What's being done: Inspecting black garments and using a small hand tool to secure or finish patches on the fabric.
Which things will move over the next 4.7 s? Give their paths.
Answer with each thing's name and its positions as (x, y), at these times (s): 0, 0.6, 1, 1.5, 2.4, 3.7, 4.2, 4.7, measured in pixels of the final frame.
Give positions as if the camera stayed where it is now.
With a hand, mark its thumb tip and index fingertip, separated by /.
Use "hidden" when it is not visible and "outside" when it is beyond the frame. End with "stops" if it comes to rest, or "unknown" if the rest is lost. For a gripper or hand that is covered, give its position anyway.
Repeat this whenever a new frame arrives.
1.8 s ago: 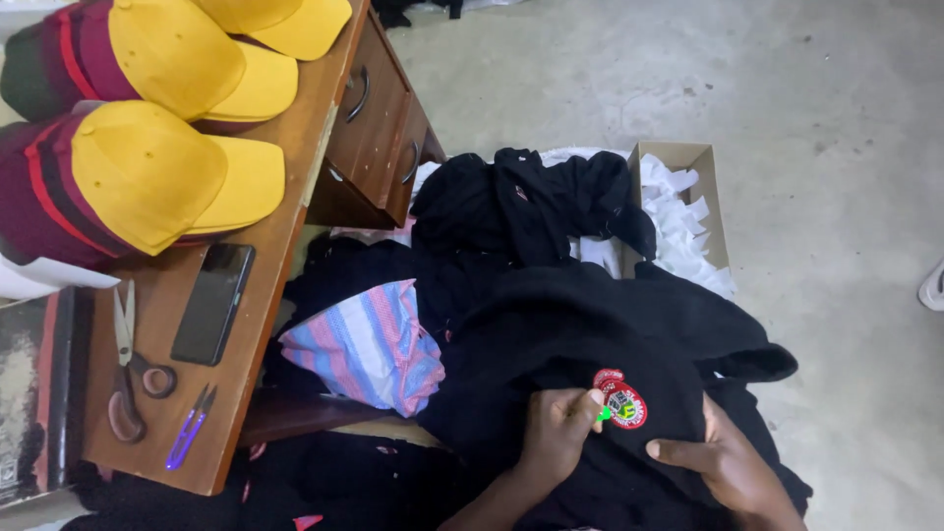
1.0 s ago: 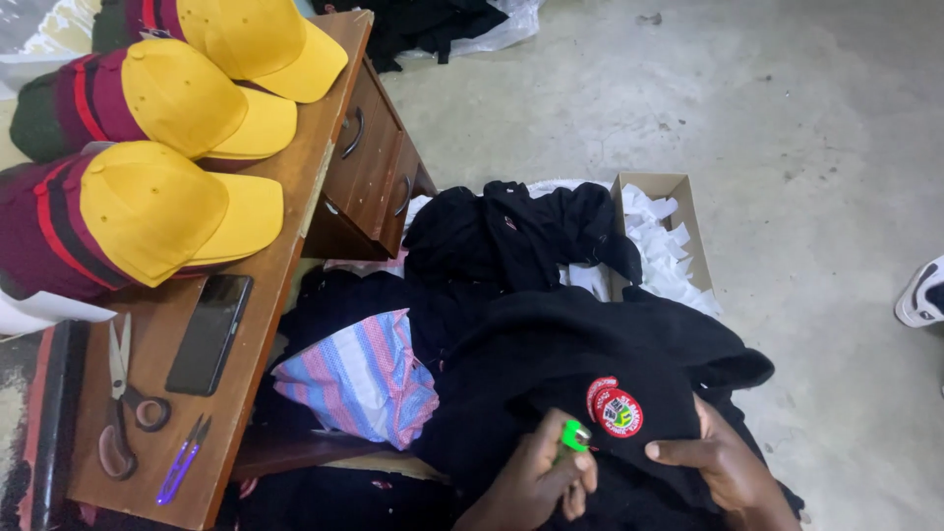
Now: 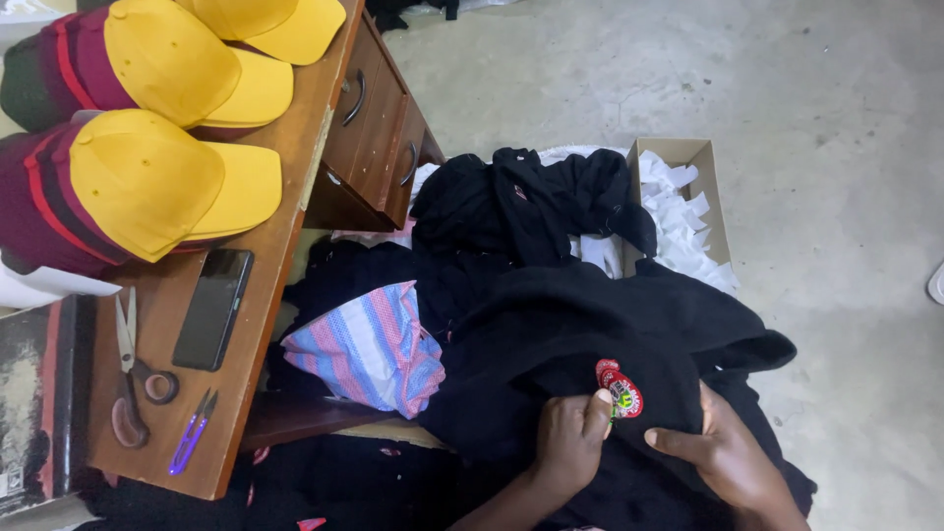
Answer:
left hand: (602, 393)/(605, 435) (602, 384)/(598, 426) (602, 380)/(589, 423) (595, 379)/(589, 417) (605, 392)/(587, 427) (615, 399)/(597, 435) (608, 388)/(595, 426) (588, 373)/(574, 411)
right hand: (641, 434)/(640, 372) (642, 440)/(637, 380) (642, 441)/(636, 391) (646, 443)/(638, 383) (655, 446)/(648, 377) (642, 447)/(637, 398) (641, 447)/(633, 395) (656, 457)/(638, 391)

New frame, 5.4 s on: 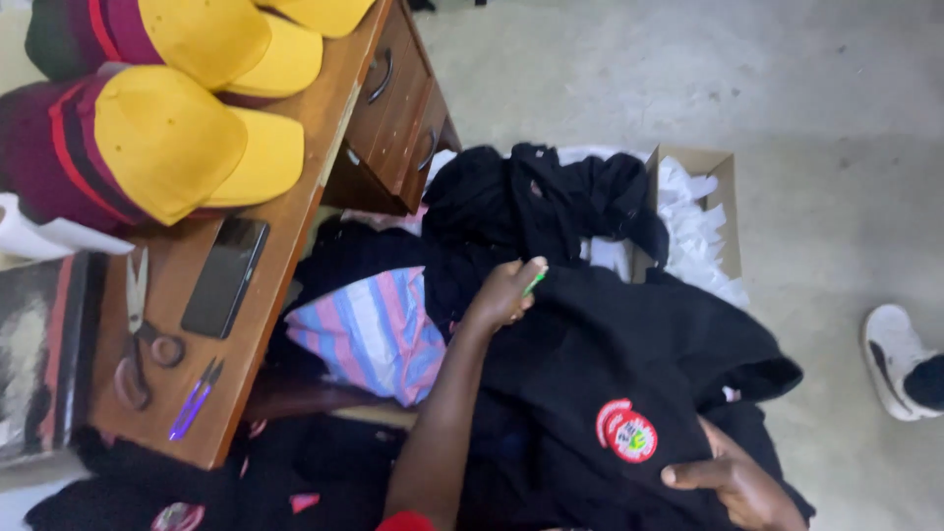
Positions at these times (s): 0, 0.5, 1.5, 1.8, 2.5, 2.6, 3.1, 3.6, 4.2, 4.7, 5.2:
black hoodie with round red patch: (619, 376) (615, 380) (608, 386) (610, 386) (620, 382) (621, 380) (611, 381) (614, 384) (624, 373) (602, 366) (584, 360)
green lighter: (535, 279) hidden hidden hidden (538, 304) (542, 314) hidden hidden (533, 362) (461, 362) (202, 399)
left hand: (543, 265)/(531, 281) (587, 395)/(577, 429) (579, 397)/(566, 436) (579, 398)/(567, 432) (541, 278)/(535, 309) (541, 289)/(535, 306) (589, 408)/(586, 432) (606, 406)/(593, 429) (569, 376)/(596, 365) (483, 366)/(479, 335) (238, 389)/(227, 366)
right hand: (663, 482)/(643, 407) (662, 469)/(645, 408) (657, 476)/(639, 408) (658, 473)/(642, 413) (659, 470)/(647, 400) (670, 464)/(655, 399) (654, 464)/(640, 402) (651, 469)/(634, 411) (697, 452)/(685, 392) unknown

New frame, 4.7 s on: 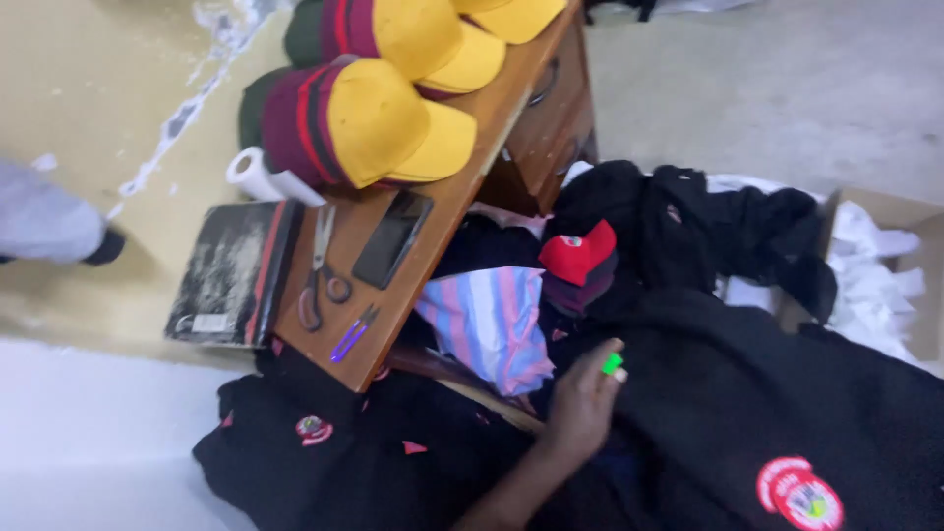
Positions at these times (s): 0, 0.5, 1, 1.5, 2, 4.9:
black hoodie with round red patch: (734, 425) (698, 416) (717, 406) (872, 455) stops
green lighter: (611, 364) (391, 326) (380, 333) stops
purple thread snips: (352, 335) (352, 335) (355, 332) (358, 329) (355, 346) (538, 260)
stack of black and maroon caps: (577, 291) (577, 291) (577, 291) (577, 291) (577, 291) (601, 256)
left hand: (616, 378)/(617, 347) (395, 332)/(390, 311) (392, 327)/(359, 312) (399, 342)/(354, 328) (351, 367)/(349, 358) (551, 252)/(557, 247)

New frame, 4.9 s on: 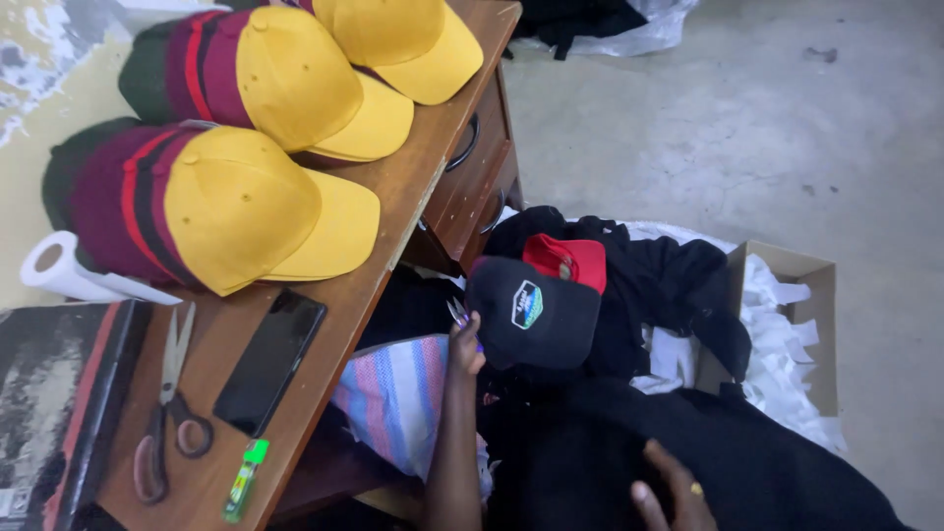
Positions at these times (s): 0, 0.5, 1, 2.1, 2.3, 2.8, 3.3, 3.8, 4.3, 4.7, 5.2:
purple thread snips: (465, 323) (637, 486) hidden (566, 492) outside hidden hidden hidden hidden outside outside
red cap with mountain logo: (566, 260) (566, 260) (566, 260) outside (682, 518) outside outside outside outside (685, 529) outside
stack of black and maroon caps: (533, 314) outside outside hidden hidden hidden outside stops
left hand: (479, 313)/(485, 305) (676, 503)/(671, 477) (661, 426)/(666, 431) (614, 499)/(616, 469) outside outside/(721, 511) outside outside/(634, 530) outside outside/(613, 476) outside/(580, 490)
right hand: (639, 492)/(651, 450) outside outside outside/(859, 530) outside outside outside outside outside outside outside

